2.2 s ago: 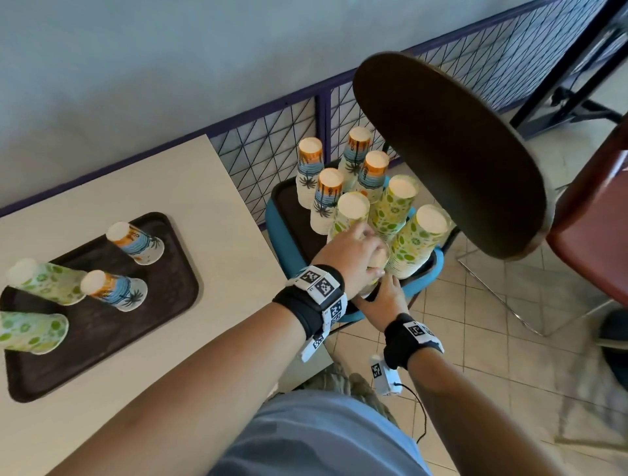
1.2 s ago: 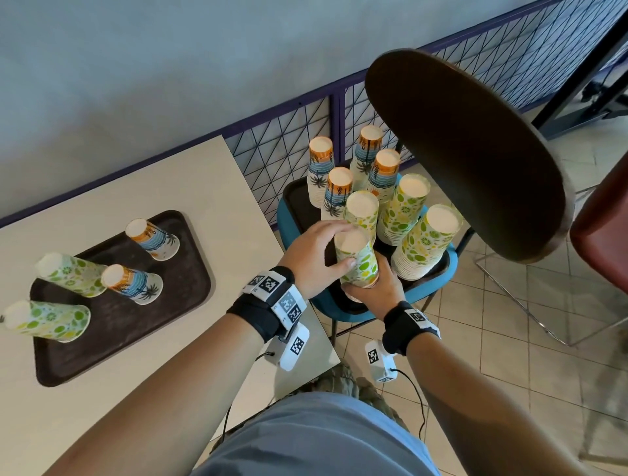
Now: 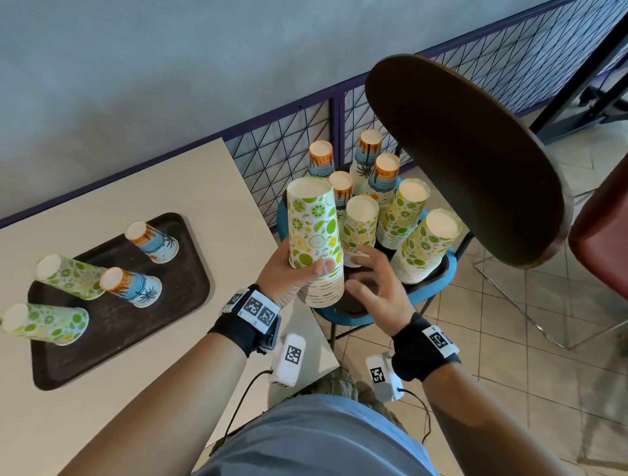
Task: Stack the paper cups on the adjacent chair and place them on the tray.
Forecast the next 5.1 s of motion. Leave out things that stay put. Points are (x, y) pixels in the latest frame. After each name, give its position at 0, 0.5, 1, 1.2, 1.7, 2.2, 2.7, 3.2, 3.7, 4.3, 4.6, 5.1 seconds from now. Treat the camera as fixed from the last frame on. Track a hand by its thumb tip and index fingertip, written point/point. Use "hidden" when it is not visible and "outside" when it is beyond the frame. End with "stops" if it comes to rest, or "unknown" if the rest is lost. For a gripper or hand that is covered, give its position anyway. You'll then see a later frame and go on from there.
stack of green citrus-print paper cups: (315, 241) (316, 243) (313, 247) (312, 248) (309, 249) (258, 254) (93, 293) outside (15, 290) (67, 306) (66, 303) (56, 305)
stack of green citrus-print paper cups: (427, 245) (426, 244) (408, 238) (402, 235) (417, 242) (337, 262) (146, 232) outside (5, 239) (46, 256) (53, 255) (52, 257)
left hand: (331, 267)/(321, 239) (332, 267)/(323, 238) (330, 273)/(319, 245) (329, 274)/(319, 246) (326, 274)/(316, 246) (277, 278)/(262, 253) (78, 312)/(65, 291) outside outside (38, 313)/(5, 308) (34, 311)/(2, 305) (14, 317)/outside
right hand: (346, 281)/(360, 250) (397, 260)/(447, 242) (391, 257)/(424, 237) (387, 255)/(419, 230) (390, 261)/(422, 241) (315, 295)/(334, 260) (121, 275)/(148, 231) outside outside/(18, 232) (9, 287)/(45, 241) (23, 278)/(46, 240) (28, 273)/(52, 226)

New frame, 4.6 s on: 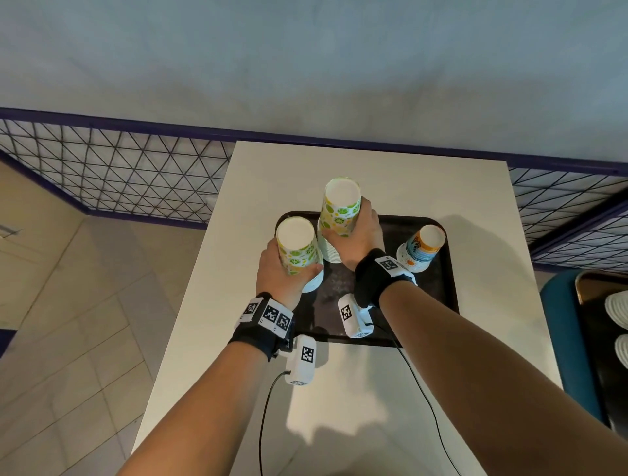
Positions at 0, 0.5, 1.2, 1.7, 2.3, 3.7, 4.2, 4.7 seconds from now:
stack of green citrus-print paper cups: (298, 250) (299, 253) (305, 265) stops
left hand: (323, 270)/(290, 241) (326, 276)/(273, 229) (600, 382)/(593, 318) outside outside outside outside outside
right hand: (324, 229)/(354, 200) (337, 230)/(373, 193) (622, 384)/(627, 370) outside outside outside outside outside

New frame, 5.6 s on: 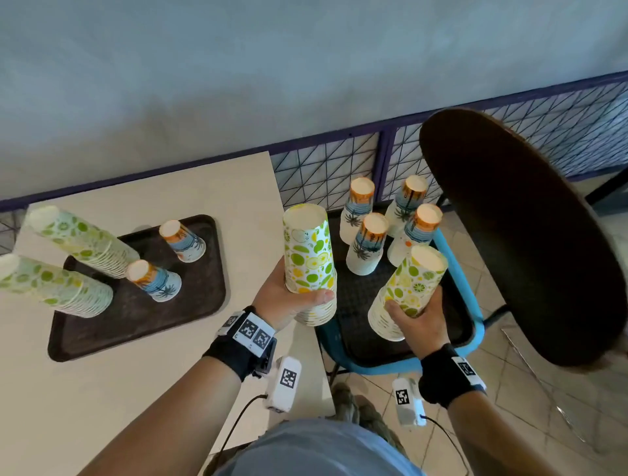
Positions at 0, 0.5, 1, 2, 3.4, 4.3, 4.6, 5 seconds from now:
stack of green citrus-print paper cups: (310, 263) (104, 314) outside outside (118, 262) stops
stack of green citrus-print paper cups: (408, 291) (260, 269) (85, 250) (61, 209) (76, 240) stops
stack of palm-print paper cups: (367, 243) (367, 243) (367, 243) (367, 243) (367, 243) (371, 244) (364, 250) (357, 254)
left hand: (329, 296)/(317, 263) (176, 337)/(166, 302) outside (15, 273)/outside (221, 329)/(212, 304) (387, 243)/(385, 206) (373, 239)/(374, 214) (366, 243)/(361, 216)
right hand: (388, 304)/(417, 281) (235, 299)/(246, 261) (37, 287)/(52, 247) (13, 237)/(45, 197) (282, 296)/(298, 271) (362, 277)/(386, 257) (349, 272)/(372, 252) (347, 275)/(365, 254)

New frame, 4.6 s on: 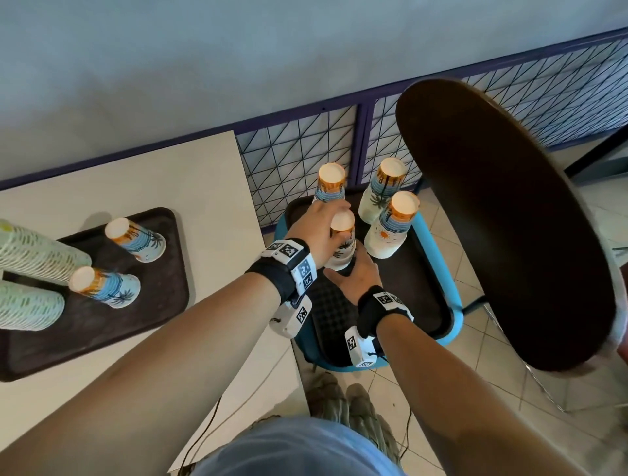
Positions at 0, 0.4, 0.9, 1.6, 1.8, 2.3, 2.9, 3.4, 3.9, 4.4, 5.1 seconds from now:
stack of palm-print paper cups: (341, 239) (334, 243) (340, 239) (324, 240) (323, 241) (317, 244) (254, 266) (63, 259) (43, 249) (87, 271) (73, 284)
stack of palm-print paper cups: (391, 225) (391, 225) (391, 225) (391, 225) (392, 223) (385, 223) (359, 244) (164, 214) (77, 190) (116, 230) (115, 232)
left hand: (346, 235)/(347, 205) (337, 240)/(332, 208) (346, 267)/(332, 221) (344, 268)/(329, 234) (343, 270)/(329, 235) (335, 275)/(321, 238) (271, 289)/(258, 259) (82, 276)/(62, 252) (61, 269)/(36, 245) (99, 289)/(90, 267) (126, 333)/(126, 327)
right hand: (323, 269)/(348, 243) (320, 272)/(340, 246) (326, 274)/(345, 238) (386, 249)/(416, 237) (374, 241)/(414, 219) (369, 240)/(396, 215) (335, 266)/(356, 237) (139, 247)/(165, 212) (65, 218)/(94, 181) (103, 251)/(127, 218) (161, 252)/(179, 218)

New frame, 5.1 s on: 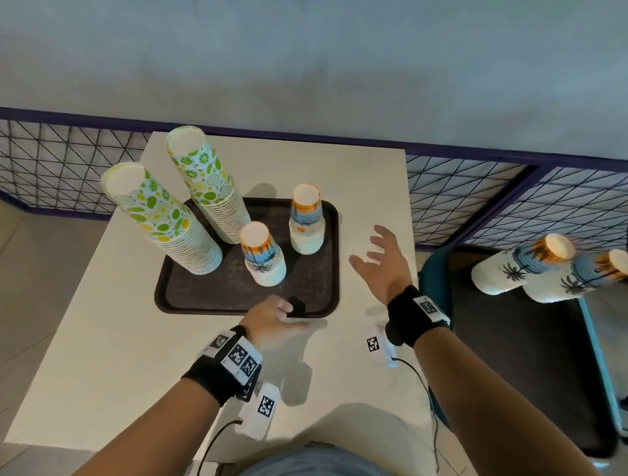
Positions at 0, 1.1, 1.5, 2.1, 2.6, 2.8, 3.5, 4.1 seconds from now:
stack of palm-print paper cups: (521, 264) (529, 260) (511, 253) (517, 250) (526, 248) (524, 248) (522, 253) (499, 256)
stack of palm-print paper cups: (576, 277) (576, 277) (576, 277) (576, 277) (576, 277) (576, 277) (564, 271) (562, 279)
left hand: (314, 326)/(292, 312) (578, 277)/(577, 224) (541, 251)/(541, 222) (539, 286)/(510, 235) (557, 283)/(525, 248) (556, 282)/(524, 248) (558, 288)/(529, 252) (534, 291)/(511, 255)
right hand: (354, 257)/(376, 229) (494, 280)/(520, 269) (487, 276)/(515, 253) (503, 279)/(526, 251) (532, 295)/(550, 274) (567, 299)/(599, 301) (551, 281)/(580, 271) (542, 287)/(568, 277)

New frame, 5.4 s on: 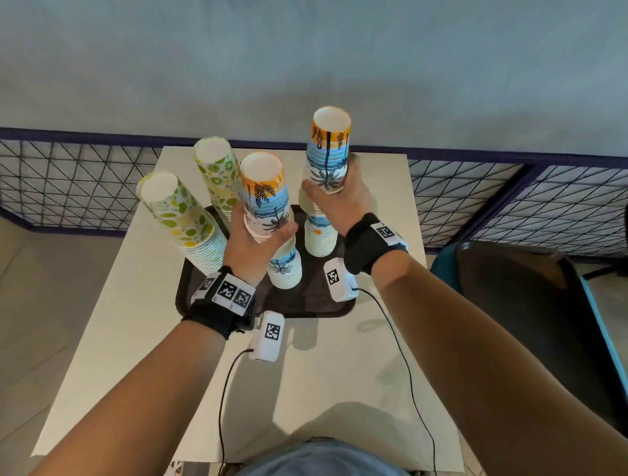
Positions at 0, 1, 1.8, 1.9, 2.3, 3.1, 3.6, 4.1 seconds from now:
stack of green citrus-print paper cups: (182, 220) (182, 220) (182, 220) (182, 220) (182, 220) (182, 220) (168, 229) (162, 226)
stack of green citrus-print paper cups: (222, 177) (222, 177) (222, 177) (222, 177) (222, 177) (222, 177) (218, 196) (219, 207)
stack of palm-print paper cups: (267, 203) (276, 233) (282, 232) (283, 229) (285, 221) (277, 234) stops
stack of palm-print paper cups: (327, 159) (322, 204) (325, 223) (327, 225) (329, 225) (324, 250) stops
left hand: (295, 224)/(260, 198) (301, 244)/(257, 208) (288, 233)/(281, 188) (289, 229)/(284, 185) (287, 225)/(290, 175) (204, 191)/(174, 131) (191, 226)/(181, 171) (183, 221)/(179, 169)
right hand: (308, 184)/(334, 162) (312, 220)/(352, 177) (314, 211)/(314, 178) (317, 214)/(316, 181) (317, 216)/(316, 180) (222, 157)/(218, 96) (206, 180)/(202, 146) (212, 189)/(202, 158)

